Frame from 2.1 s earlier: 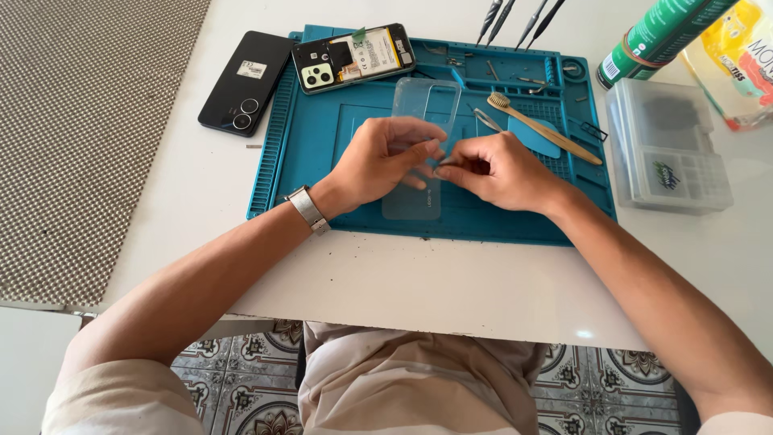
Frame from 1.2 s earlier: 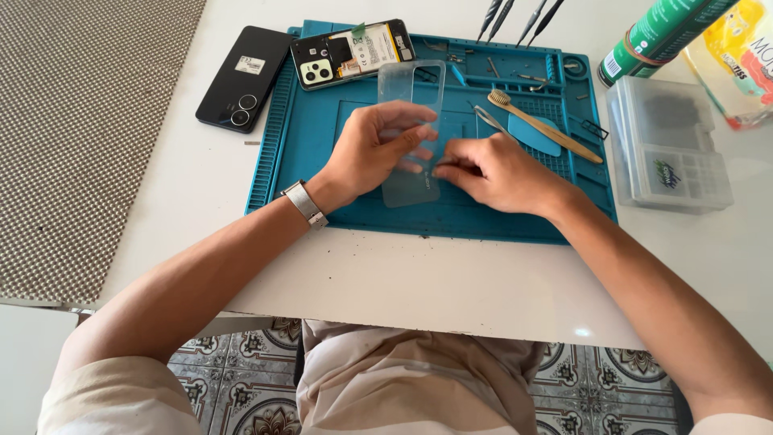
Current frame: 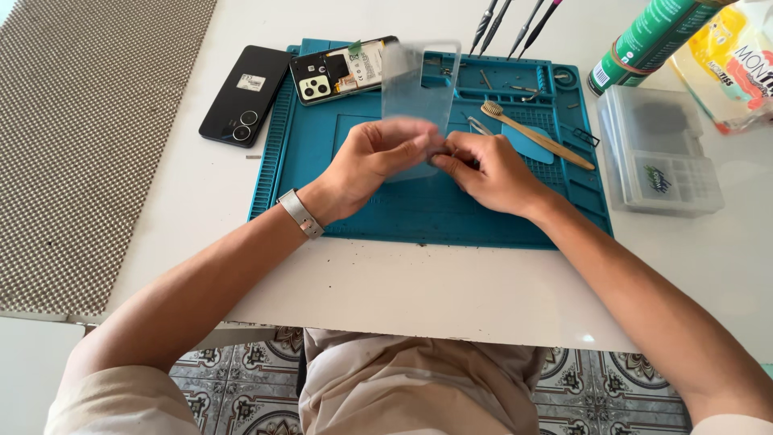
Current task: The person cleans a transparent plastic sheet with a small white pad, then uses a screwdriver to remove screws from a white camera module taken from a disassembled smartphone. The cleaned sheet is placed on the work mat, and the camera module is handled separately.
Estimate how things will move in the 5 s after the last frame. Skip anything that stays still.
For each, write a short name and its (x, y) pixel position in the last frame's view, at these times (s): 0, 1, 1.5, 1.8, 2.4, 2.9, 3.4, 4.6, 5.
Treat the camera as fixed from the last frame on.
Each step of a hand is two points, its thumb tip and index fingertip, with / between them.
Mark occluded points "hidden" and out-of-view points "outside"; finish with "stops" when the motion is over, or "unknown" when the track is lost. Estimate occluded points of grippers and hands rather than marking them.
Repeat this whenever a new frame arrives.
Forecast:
transparent plastic sheet: (417, 111) (420, 102) (423, 102) (423, 102) (421, 100) (420, 99) (404, 95) (412, 97) (427, 107)
small white cleaning pad: (434, 155) (434, 153) (433, 155) (432, 159) (433, 150) (433, 149) (446, 139) (435, 143) (460, 128)
left hand: (426, 137)/(440, 128) (421, 155)/(432, 139) (423, 154)/(434, 140) (423, 155)/(434, 140) (420, 154)/(433, 138) (421, 153)/(430, 136) (418, 145)/(427, 126) (418, 150)/(431, 131) (424, 156)/(417, 131)
right hand: (435, 162)/(445, 171) (438, 154)/(449, 160) (439, 154)/(450, 160) (439, 161)/(450, 167) (437, 150)/(445, 154) (437, 149)/(443, 155) (439, 141)/(449, 155) (438, 145)/(447, 156) (450, 132)/(463, 145)

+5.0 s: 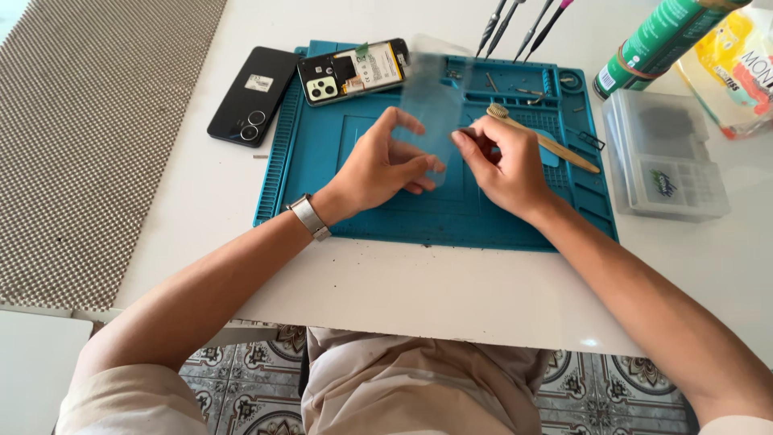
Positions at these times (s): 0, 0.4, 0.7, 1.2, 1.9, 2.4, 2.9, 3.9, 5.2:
transparent plastic sheet: (431, 111) (444, 118) (439, 131) (422, 153) (415, 160) (417, 169) (401, 175) (412, 161) (408, 158)
small white cleaning pad: (464, 132) (496, 110) (492, 117) (450, 153) (476, 138) (465, 143) (441, 170) stops
left hand: (428, 159)/(421, 135) (415, 154)/(421, 135) (414, 153)/(417, 114) (424, 183)/(430, 109) (415, 185)/(438, 125) (405, 207)/(428, 197) (403, 198)/(424, 150) (420, 179)/(428, 130) (419, 174)/(426, 129)
right hand: (454, 136)/(467, 149) (497, 113)/(509, 118) (487, 118)/(488, 129) (449, 160)/(456, 160) (467, 139)/(481, 144) (462, 146)/(462, 144) (444, 171)/(440, 157) (442, 175)/(442, 167) (440, 170)/(446, 164)

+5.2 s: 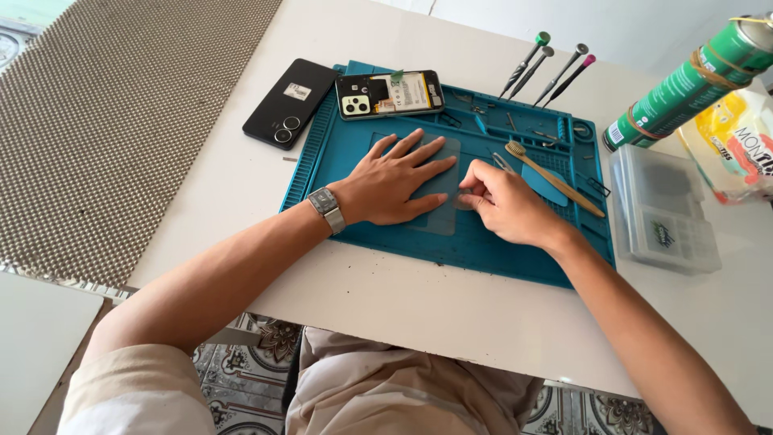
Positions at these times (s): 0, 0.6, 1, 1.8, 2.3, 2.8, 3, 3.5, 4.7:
small white cleaning pad: (464, 201) (464, 204) (461, 196) (459, 211) (462, 206) (460, 213) (454, 220) (463, 206) (461, 199)
right hand: (462, 199)/(468, 194) (459, 204)/(463, 199) (463, 195)/(461, 191) (459, 207)/(456, 205) (458, 205)/(459, 201) (458, 211)/(457, 207) (454, 218)/(455, 215) (457, 208)/(462, 205) (463, 198)/(461, 195)

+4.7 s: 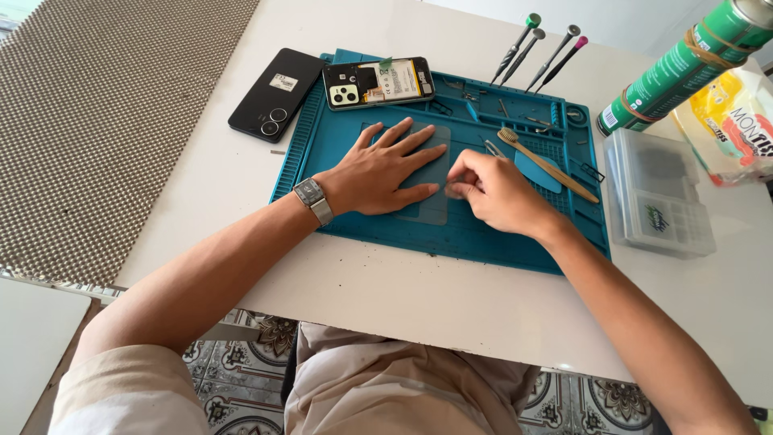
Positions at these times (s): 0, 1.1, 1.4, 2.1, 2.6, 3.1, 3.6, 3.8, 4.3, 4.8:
transparent plastic sheet: (424, 174) (424, 176) (430, 173) (414, 175) (421, 175) (422, 184) (427, 187) (432, 191) stops
small white cleaning pad: (453, 190) (456, 175) (494, 144) (455, 182) (458, 186) (457, 184) (464, 167) (466, 163) (463, 167) (461, 168)
left hand: (434, 191)/(443, 149) (436, 198)/(445, 149) (403, 186)/(433, 191) (419, 197)/(440, 175) (410, 195)/(429, 150) (402, 196)/(410, 159) (442, 238)/(432, 169) (444, 232)/(450, 171) (440, 228)/(453, 168) (441, 219)/(449, 159)
right hand: (456, 188)/(453, 185) (458, 169)/(460, 165) (489, 145)/(492, 138) (454, 182)/(455, 171) (450, 189)/(459, 179) (451, 190)/(456, 171) (465, 169)/(467, 166) (469, 164)/(467, 163) (465, 167)/(464, 163) (462, 170)/(461, 168)

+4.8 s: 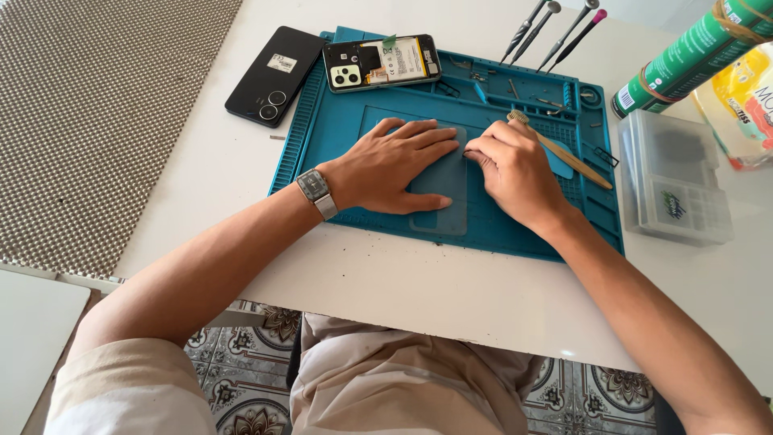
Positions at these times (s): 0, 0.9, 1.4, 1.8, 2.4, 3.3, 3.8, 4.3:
transparent plastic sheet: (440, 180) (435, 169) (433, 168) (432, 166) stops
small white cleaning pad: (467, 152) (465, 162) (461, 173) (462, 178) (460, 166) stops
left hand: (446, 206)/(455, 143) (439, 190)/(443, 132) (437, 187)/(442, 130) (435, 185)/(439, 129) stops
right hand: (469, 155)/(468, 152) (468, 163)/(466, 162) (466, 175)/(463, 174) (466, 182)/(462, 176) (462, 168)/(458, 162) (467, 175)/(462, 174) stops

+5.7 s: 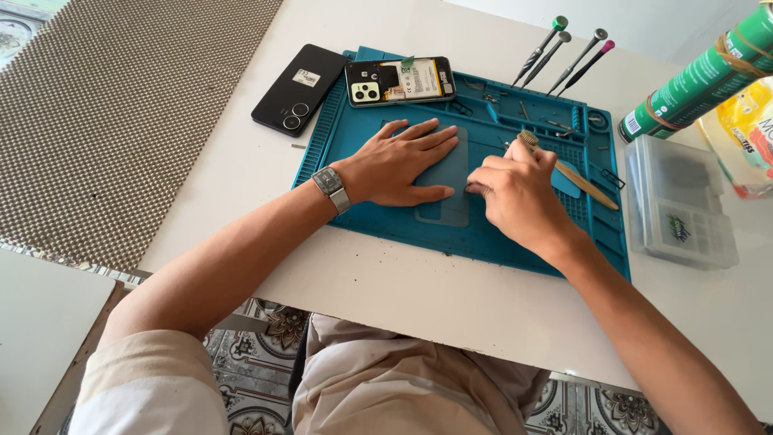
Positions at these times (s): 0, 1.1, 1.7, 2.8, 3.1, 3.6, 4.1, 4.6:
small white cleaning pad: (470, 187) (475, 181) (472, 191) (470, 202) (469, 207) stops
left hand: (447, 195)/(452, 141) (445, 200)/(463, 192) (448, 195)/(463, 170) (445, 219)/(461, 167) stops
right hand: (477, 188)/(471, 191) (485, 188)/(482, 182) (478, 197)/(475, 194) (477, 206)/(474, 207) (477, 211)/(473, 212) (473, 217)/(472, 214) (472, 205)/(472, 210) (475, 213)/(468, 214)

